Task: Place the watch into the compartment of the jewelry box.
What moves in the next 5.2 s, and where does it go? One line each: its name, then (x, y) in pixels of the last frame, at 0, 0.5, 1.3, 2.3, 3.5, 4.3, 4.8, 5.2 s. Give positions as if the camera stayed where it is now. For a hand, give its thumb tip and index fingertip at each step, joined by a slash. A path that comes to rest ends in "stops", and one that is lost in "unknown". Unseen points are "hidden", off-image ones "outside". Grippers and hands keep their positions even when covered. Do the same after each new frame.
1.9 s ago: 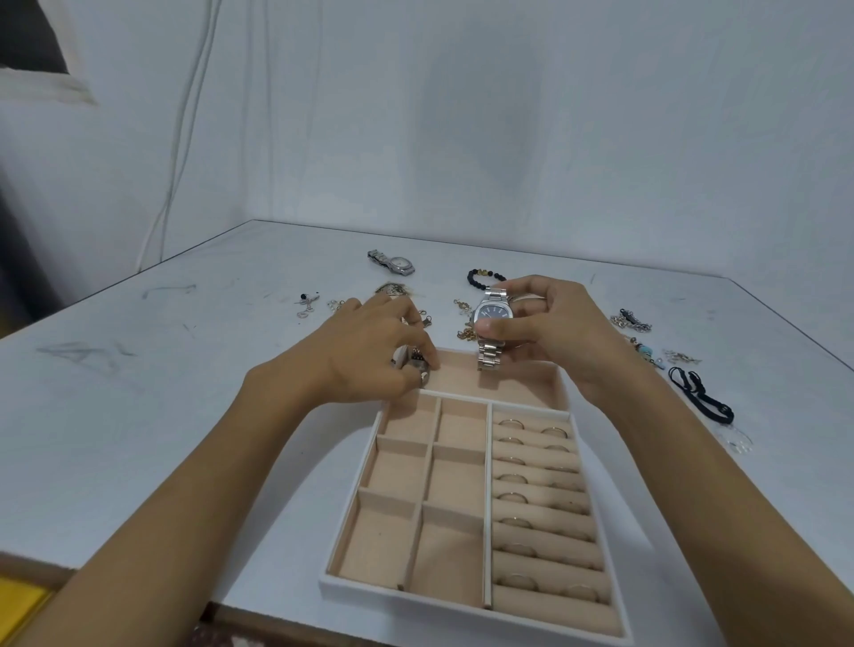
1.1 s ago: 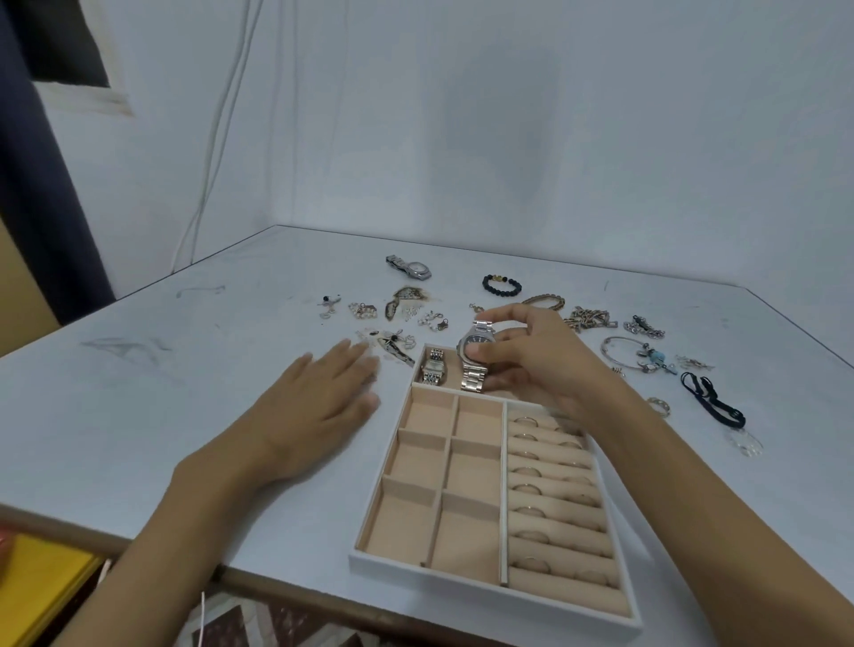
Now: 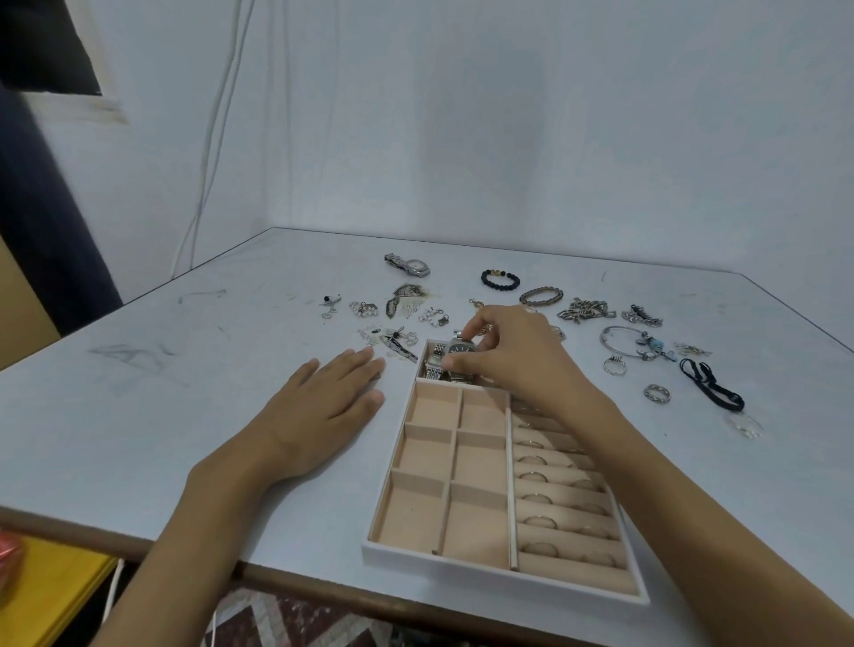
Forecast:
silver watch with white dial: (410, 265) (410, 265) (410, 265) (410, 265) (410, 265) (410, 265) (410, 265) (429, 263)
left hand: (376, 392)/(388, 350) (378, 387)/(387, 351) (376, 392)/(388, 351) (384, 388)/(387, 353) (378, 389)/(387, 350) (386, 361)/(388, 358) (402, 282)/(415, 257) (420, 270)/(430, 271)
right hand: (437, 359)/(461, 337) (451, 361)/(463, 327) (462, 334)/(464, 336) (454, 347)/(463, 337) (465, 355)/(468, 345) (512, 311)/(510, 311) (563, 335)/(534, 341) (563, 302)/(550, 303)

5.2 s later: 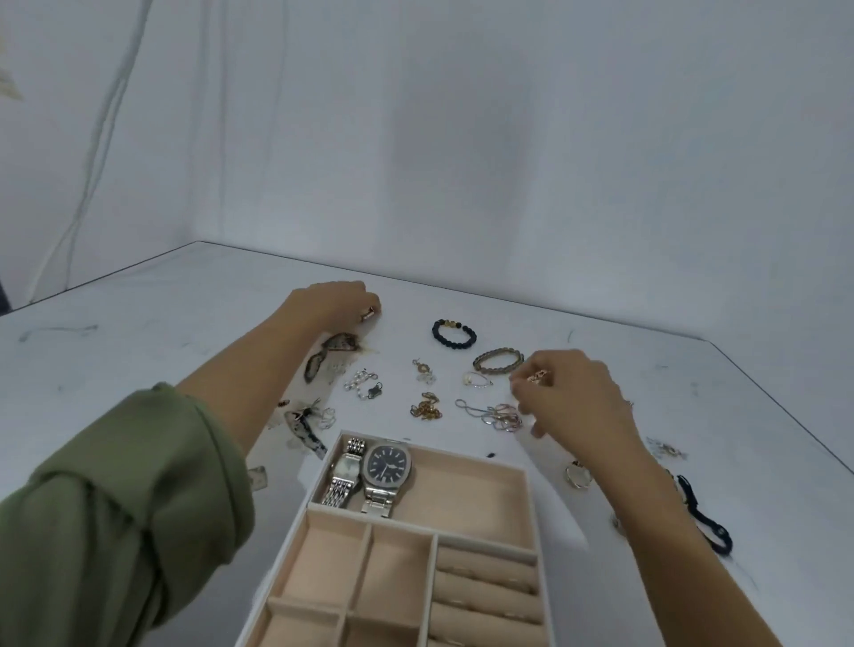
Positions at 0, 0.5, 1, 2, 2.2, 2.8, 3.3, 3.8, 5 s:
silver watch with white dial: (368, 311) (339, 305) (341, 285) (430, 454) (425, 459) (418, 497) (418, 497) (414, 495) (412, 491)
brown beaded bracelet: (498, 360) (490, 364) (490, 333) (523, 461) (511, 463) (534, 463) stops
left hand: (360, 315)/(375, 314) (336, 313)/(347, 303) (374, 274)/(366, 257) (472, 426)/(448, 398) (462, 424)/(450, 402) (458, 449)/(430, 453) (460, 457)/(464, 463) (456, 466)/(454, 462) (445, 464)/(453, 461)
right hand: (522, 384)/(506, 383) (507, 366)/(472, 342) (505, 327)/(497, 322) (475, 413)/(462, 416) (494, 418)/(460, 410) (508, 415)/(476, 396) stops

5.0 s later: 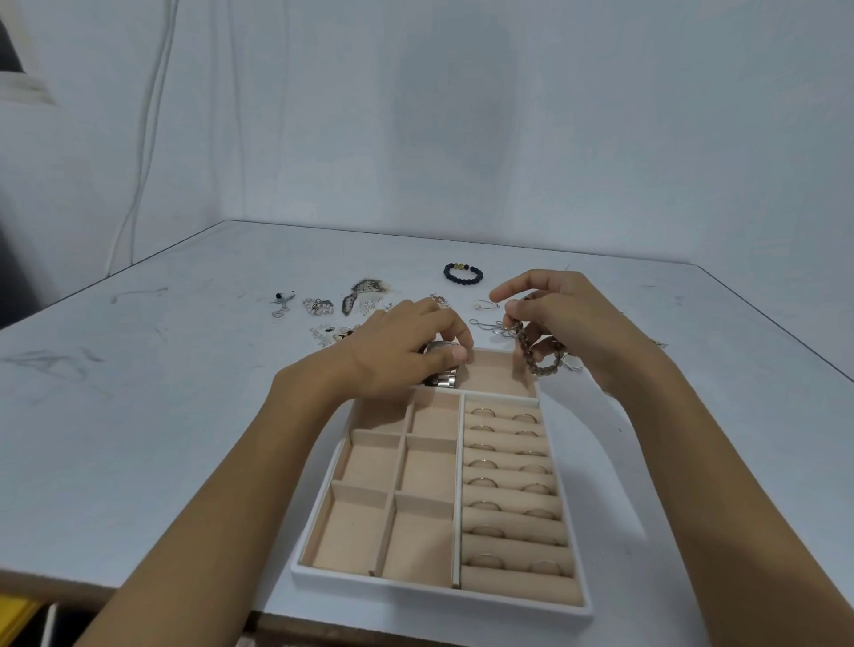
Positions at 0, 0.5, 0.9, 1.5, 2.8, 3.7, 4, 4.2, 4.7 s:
brown beaded bracelet: (539, 345) (536, 347) (531, 347) (477, 344) (374, 402) (374, 407) (377, 410) stops
left hand: (465, 347)/(471, 349) (460, 339)/(468, 341) (469, 359)/(472, 359) (434, 340)/(453, 325) (321, 387)/(322, 345) stops
right hand: (511, 305)/(489, 298) (504, 304)/(487, 297) (496, 306)/(484, 300) (443, 302)/(448, 289) (373, 391)/(378, 376) (375, 410)/(369, 382) (376, 406)/(365, 403) (385, 386)/(363, 389) (381, 394)/(358, 403)

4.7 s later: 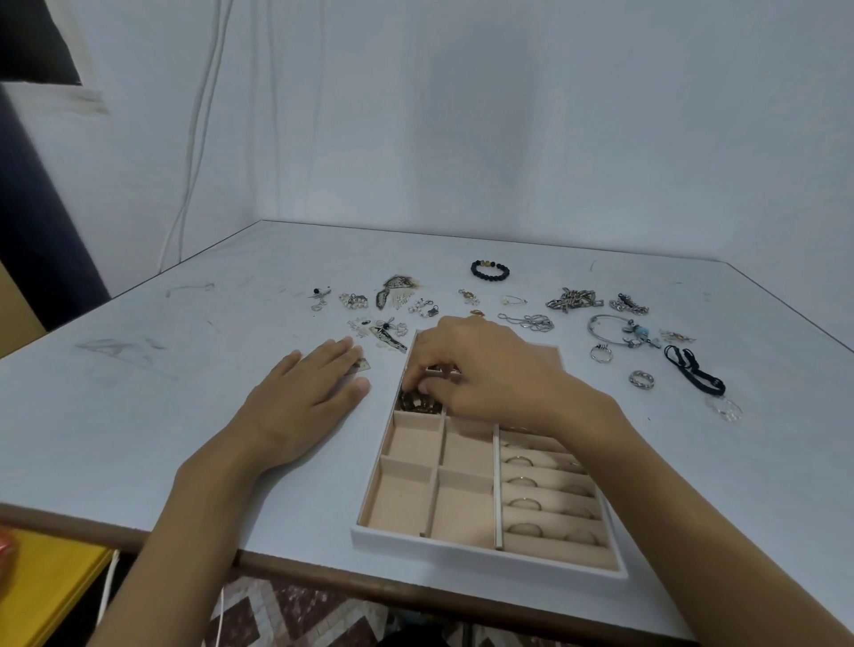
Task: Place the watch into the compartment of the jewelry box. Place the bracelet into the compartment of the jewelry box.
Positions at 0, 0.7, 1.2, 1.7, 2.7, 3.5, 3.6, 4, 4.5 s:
black beaded bracelet with gold charm: (490, 269) (490, 269) (490, 269) (490, 269) (490, 269) (487, 276) (479, 275) (437, 236) (414, 321)
silver bangle with turquoise charms: (622, 332) (622, 332) (622, 332) (628, 333) (665, 309) (670, 292) (668, 288) (651, 263) (581, 338)
left hand: (361, 377)/(362, 340) (362, 376)/(364, 339) (361, 378)/(363, 340) (360, 379)/(363, 341) (475, 286)/(478, 279) (471, 269)/(481, 258) (473, 260)/(478, 246) (444, 201)/(457, 186) (417, 278)/(433, 261)
right hand: (420, 380)/(399, 389) (399, 394)/(406, 392) (603, 319)/(605, 305) (593, 331)/(619, 327) (595, 331)/(617, 315) (584, 313)/(618, 297) (579, 302)/(618, 284) (545, 262)/(555, 255) (503, 367)/(503, 329)

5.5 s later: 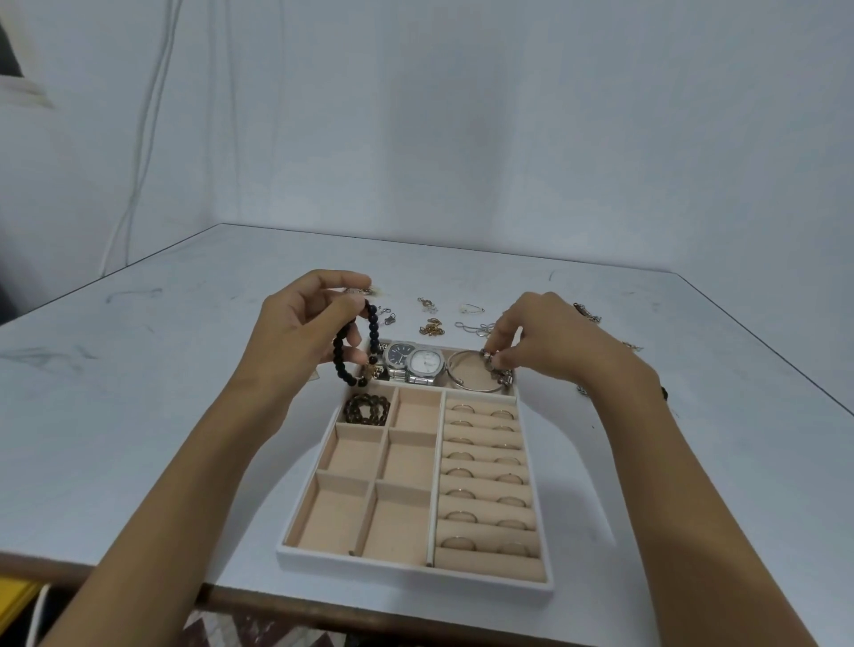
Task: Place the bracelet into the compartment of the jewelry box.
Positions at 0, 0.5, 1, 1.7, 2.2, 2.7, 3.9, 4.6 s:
black beaded bracelet with gold charm: (356, 343) (355, 345) (354, 345) (355, 347) (358, 348) (359, 347) (390, 348) (421, 402)
left hand: (360, 297)/(376, 282) (360, 299)/(376, 285) (357, 300)/(375, 285) (359, 300)/(376, 287) (361, 301)/(378, 288) (364, 300)/(382, 287) (386, 311)/(396, 292) (335, 381)/(344, 367)
right hand: (496, 361)/(486, 353) (450, 375)/(450, 342) (450, 376)/(460, 365) (486, 386)/(477, 378) (492, 381)/(474, 392) (498, 359)/(469, 355) (414, 338)/(409, 308) (448, 381)/(428, 390)

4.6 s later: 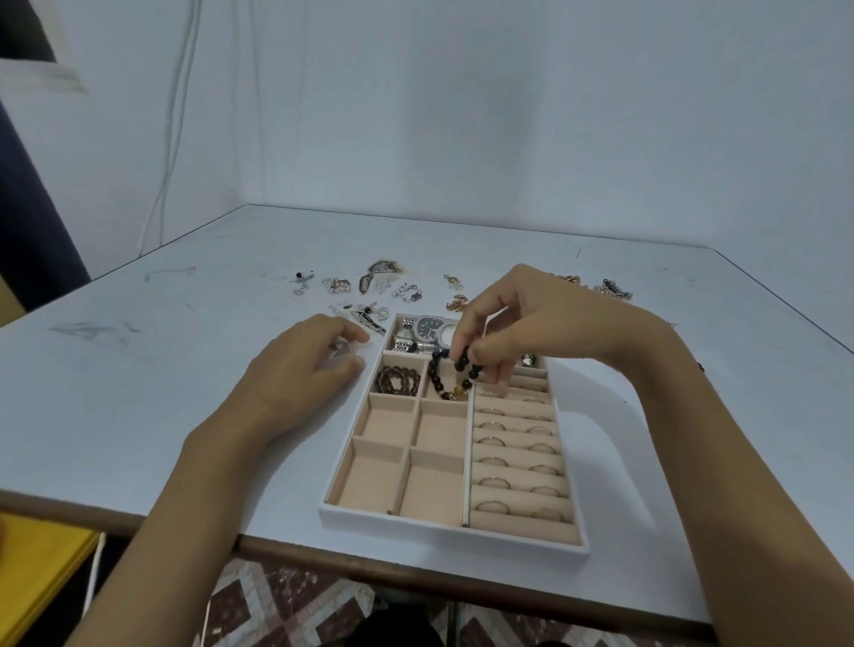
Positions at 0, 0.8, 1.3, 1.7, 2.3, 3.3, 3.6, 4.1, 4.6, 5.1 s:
small silver jewelry piece with black bead: (302, 282) (302, 282) (302, 282) (302, 282) (302, 282) (302, 282) (346, 268) (335, 251) (346, 256) (368, 261)
silver chain bracelet with black clover charm: (408, 292) (408, 292) (408, 292) (408, 292) (408, 292) (408, 292) (408, 292) (404, 293) (412, 297) (442, 258)
left hand: (366, 353)/(373, 341) (360, 357)/(373, 330) (360, 356)/(373, 329) (360, 356)/(374, 327) (356, 328)/(364, 316) (366, 279)/(368, 280) (341, 248)/(348, 247) (324, 229)/(332, 226) (336, 234)/(344, 231) (360, 237)/(366, 233)
right hand: (479, 352)/(460, 361) (446, 376)/(431, 377) (440, 378)/(433, 382) (455, 326)/(450, 329) (572, 310)/(564, 313) (508, 292)/(498, 291) (448, 284)/(439, 280) (405, 295)/(395, 285) (418, 272)/(417, 282) (449, 240)/(442, 246)

